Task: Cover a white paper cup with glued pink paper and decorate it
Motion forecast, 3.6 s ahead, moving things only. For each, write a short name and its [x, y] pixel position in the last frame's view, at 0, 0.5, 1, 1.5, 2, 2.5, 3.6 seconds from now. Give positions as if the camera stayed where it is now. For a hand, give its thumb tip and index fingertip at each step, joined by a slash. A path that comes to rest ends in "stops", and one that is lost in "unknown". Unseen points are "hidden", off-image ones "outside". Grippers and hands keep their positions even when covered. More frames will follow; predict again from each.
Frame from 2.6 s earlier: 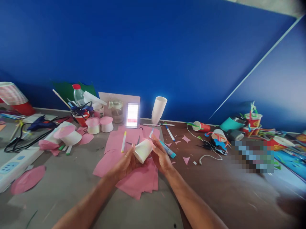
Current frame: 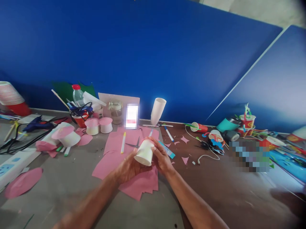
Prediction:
white paper cup with pink paper top: [145, 152] [144, 151] [126, 140] [110, 136] [144, 153] [145, 155] [145, 157]
left hand: [140, 150]/[150, 151] [138, 152]/[148, 151] [127, 145]/[121, 136] [114, 141]/[107, 134] [136, 158]/[140, 144] [136, 158]/[143, 145] [135, 162]/[143, 147]
right hand: [152, 146]/[149, 137] [153, 146]/[152, 136] [138, 161]/[139, 148] [138, 163]/[134, 154] [146, 158]/[150, 141] [147, 156]/[147, 143] [147, 155]/[146, 144]

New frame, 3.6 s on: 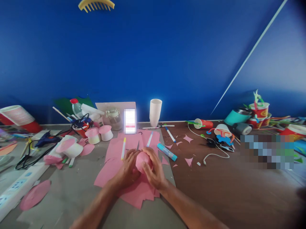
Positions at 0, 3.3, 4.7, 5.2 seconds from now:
white paper cup with pink paper top: [143, 162] hidden [135, 162] [135, 164]
white marker with blue-purple end: [150, 140] [150, 140] [157, 139] [157, 143]
right hand: [144, 161]/[142, 150] [148, 154]/[146, 145] [156, 137]/[157, 137] [164, 137]/[166, 143]

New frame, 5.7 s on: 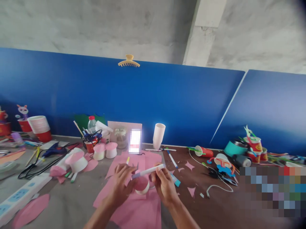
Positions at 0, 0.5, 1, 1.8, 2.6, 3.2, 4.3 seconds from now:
white marker with blue-purple end: [149, 170] [155, 178] [158, 183] [160, 185] [207, 167] [157, 179] [158, 178]
blue-purple marker cap: [136, 176] [141, 182] [141, 183] [142, 184] [112, 157] hidden hidden
left hand: [136, 177]/[137, 169] [138, 182]/[141, 181] [137, 181]/[138, 185] [138, 184]/[139, 188] [112, 159]/[119, 159] [134, 193]/[136, 178] unknown
right hand: [154, 168]/[153, 167] [147, 179]/[144, 180] [149, 183]/[147, 185] [150, 186]/[146, 190] [204, 165]/[200, 162] [149, 181]/[149, 176] [151, 177]/[154, 166]

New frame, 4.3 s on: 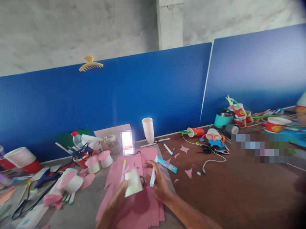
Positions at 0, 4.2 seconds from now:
white marker with blue-purple end: [153, 174] [156, 182]
right hand: [146, 175]/[146, 163] [148, 178]/[146, 183]

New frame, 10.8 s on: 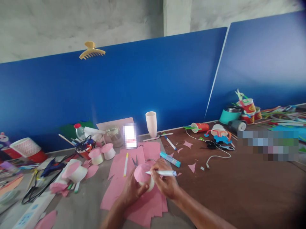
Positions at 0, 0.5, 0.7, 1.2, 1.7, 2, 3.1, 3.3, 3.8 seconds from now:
white marker with blue-purple end: [162, 173] [164, 170] [163, 168] [159, 168] [158, 168] [156, 170] [157, 181] [156, 184] [156, 185]
right hand: [153, 168]/[152, 177] [154, 165]/[150, 166] [156, 160]/[150, 157] [151, 166]/[149, 157] [148, 169]/[149, 157] [147, 171]/[148, 159] [150, 177]/[143, 172] [148, 179]/[140, 175] [148, 179]/[141, 175]

